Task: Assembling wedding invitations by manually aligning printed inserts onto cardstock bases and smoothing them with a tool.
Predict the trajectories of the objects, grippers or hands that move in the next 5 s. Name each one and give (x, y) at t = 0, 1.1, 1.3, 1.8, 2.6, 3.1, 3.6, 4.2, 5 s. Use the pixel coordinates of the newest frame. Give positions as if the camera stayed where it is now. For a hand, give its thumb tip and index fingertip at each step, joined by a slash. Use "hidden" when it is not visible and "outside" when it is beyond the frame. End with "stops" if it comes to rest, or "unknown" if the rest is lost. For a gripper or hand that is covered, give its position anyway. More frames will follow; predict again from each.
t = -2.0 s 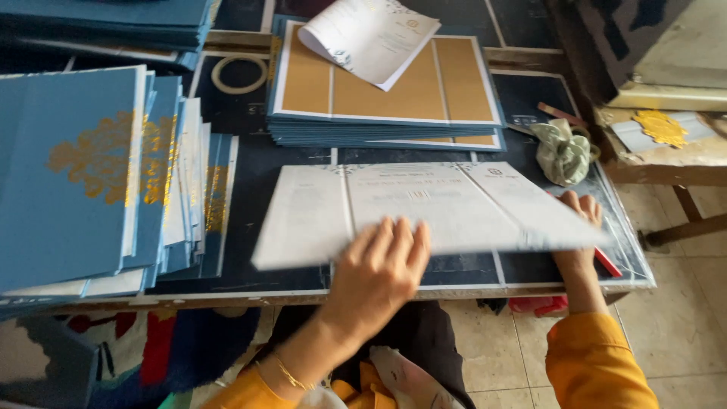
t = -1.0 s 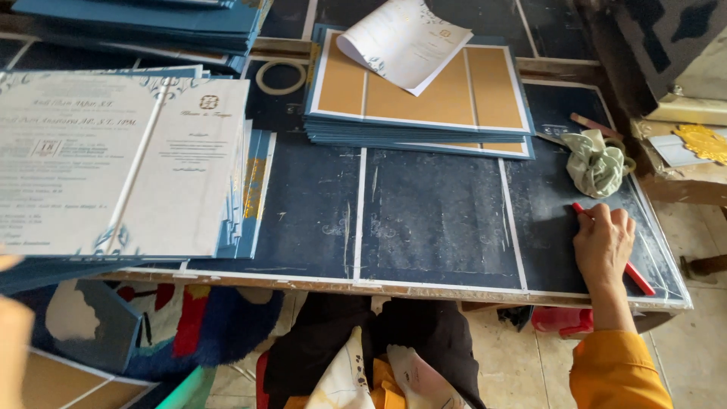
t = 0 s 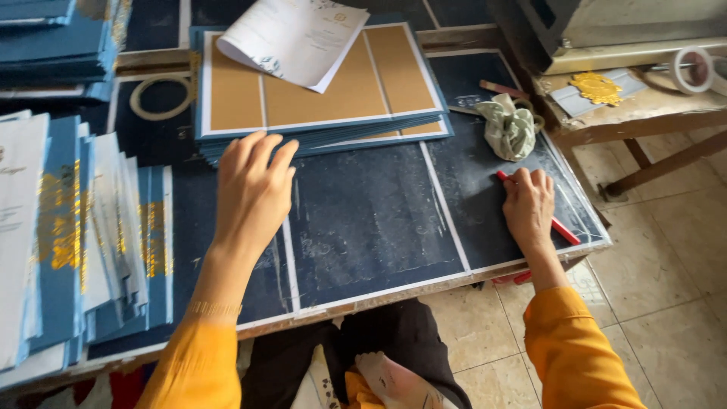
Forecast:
blue-edged brown cardstock base: (320, 93) (374, 265) (365, 247) (366, 234) stops
red pen-like smoothing tool: (540, 209) (539, 211) (533, 213) (471, 153) (354, 147) (459, 176) (464, 180) stops
left hand: (289, 166)/(292, 144) (373, 322)/(376, 312) (368, 320)/(366, 300) (396, 318)/(374, 255) (405, 311)/(376, 243) (331, 228)/(332, 212) (315, 164)/(308, 167) (317, 173)/(313, 173) (150, 401)/(144, 367)
right hand: (506, 184)/(515, 182) (514, 187)/(513, 177) (511, 188)/(508, 181) (420, 164)/(415, 167) (313, 171)/(300, 166) (411, 163)/(411, 160) (422, 164)/(422, 163) (425, 166)/(422, 163) (425, 168)/(425, 169)

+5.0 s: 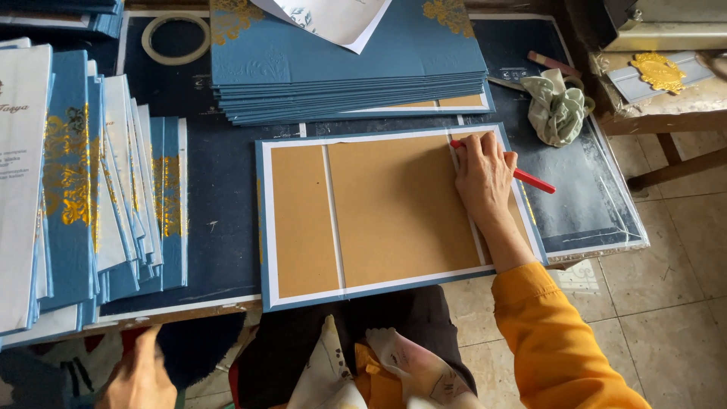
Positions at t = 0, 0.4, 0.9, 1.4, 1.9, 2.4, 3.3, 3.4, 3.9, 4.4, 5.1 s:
white printed insert sheet: (329, 18) (329, 18) (329, 18) outside (371, 32) (402, 139) (379, 175) (377, 183) (382, 205) (393, 198) (389, 206)
red pen-like smoothing tool: (505, 169) (504, 167) (507, 165) (512, 160) (518, 179) (472, 215) (608, 251) (585, 239) (567, 248) (572, 245) (571, 240)
left hand: (163, 361)/(157, 328) (161, 369)/(158, 328) (280, 270)/(278, 212) outside (341, 104)/(325, 83) (396, 263)/(380, 234) (271, 263)/(263, 261) (247, 268)/(237, 272) (254, 281)/(246, 283) (256, 285)/(245, 290) (257, 231)/(255, 196)
right hand: (465, 147)/(465, 148) (463, 146)/(464, 148) (464, 145)/(467, 149) (470, 140)/(471, 145) (487, 145)/(491, 147) (446, 215)/(462, 225) (565, 224)/(578, 237) (565, 238)/(586, 255) (539, 249)/(574, 261) (542, 249)/(569, 266) (544, 248)/(561, 262)

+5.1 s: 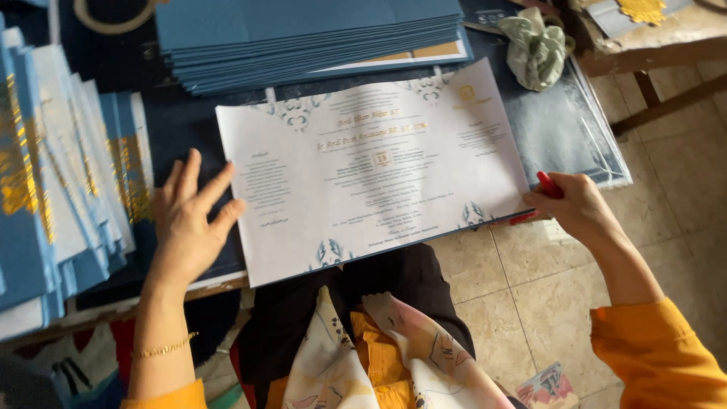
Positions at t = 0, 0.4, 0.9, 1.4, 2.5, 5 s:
white printed insert sheet: (373, 170) (391, 166) (390, 166) (395, 165) (416, 147) (366, 169)
red pen-like smoothing tool: (552, 187) (552, 192) (547, 193) (540, 205) (550, 230) (497, 268)
left hand: (240, 205)/(233, 169) (229, 176)/(215, 146) (224, 175)/(211, 144) (360, 175)/(327, 121) (504, 124)/(482, 83) unknown
right hand: (527, 198)/(543, 210) (528, 203)/(554, 209) (530, 206)/(550, 212) (519, 203)/(532, 210) (523, 198)/(532, 210) (480, 227)/(481, 224)

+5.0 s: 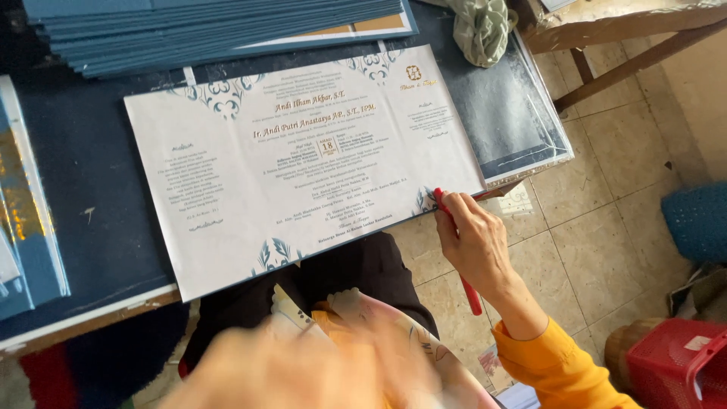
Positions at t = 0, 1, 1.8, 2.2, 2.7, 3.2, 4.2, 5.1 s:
red pen-like smoothing tool: (458, 252) (434, 222) (409, 164) (436, 213) (383, 113) (389, 112) (400, 110) (294, 135)
right hand: (439, 212)/(440, 209) (410, 180)/(407, 167) (383, 122)/(381, 119) (407, 172)/(407, 172) (355, 61)/(360, 69) (376, 187)/(360, 160) (376, 130)/(356, 105) (268, 92)/(268, 81)

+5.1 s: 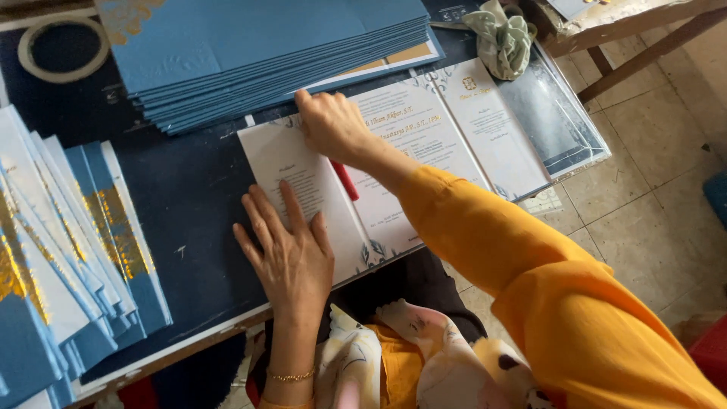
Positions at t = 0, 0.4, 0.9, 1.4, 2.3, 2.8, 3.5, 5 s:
red pen-like smoothing tool: (334, 161) (399, 311) (357, 214) (380, 228) (483, 97) (549, 192) (481, 81) (410, 134)
left hand: (318, 214)/(283, 184) (313, 214)/(278, 183) (316, 217)/(281, 188) (332, 218)/(302, 182) (356, 207)/(320, 165) (359, 206)/(325, 167) (357, 212)/(325, 169) (357, 210)/(319, 168)
right hand: (309, 125)/(308, 115) (372, 271)/(364, 249) (331, 177)/(324, 158) (348, 195)/(347, 180) (446, 87)/(438, 81) (528, 176)/(512, 158) (453, 78)/(440, 82) (377, 139)/(363, 140)

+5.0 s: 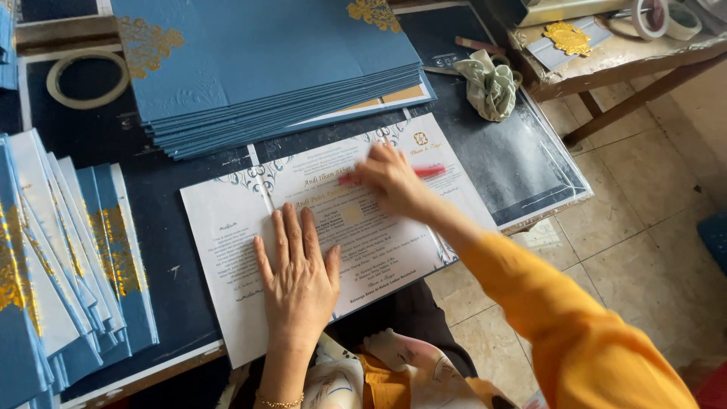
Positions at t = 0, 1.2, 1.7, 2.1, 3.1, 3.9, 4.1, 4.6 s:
red pen-like smoothing tool: (393, 175) (308, 158) (327, 241) (283, 218) (281, 262) (350, 282) (359, 322) (361, 337)
left hand: (338, 247)/(303, 207) (224, 251)/(200, 221) (224, 250)/(193, 218) (215, 253)/(193, 222) (245, 355)/(212, 321) (233, 347)/(214, 310) (226, 352)/(209, 315) (223, 351)/(206, 312)
right hand: (362, 178)/(349, 179) (276, 168)/(270, 171) (309, 244)/(271, 260) (253, 231)/(232, 232) (248, 302)/(213, 304) (303, 256)/(292, 234) (318, 321)/(300, 298) (327, 320)/(313, 298)

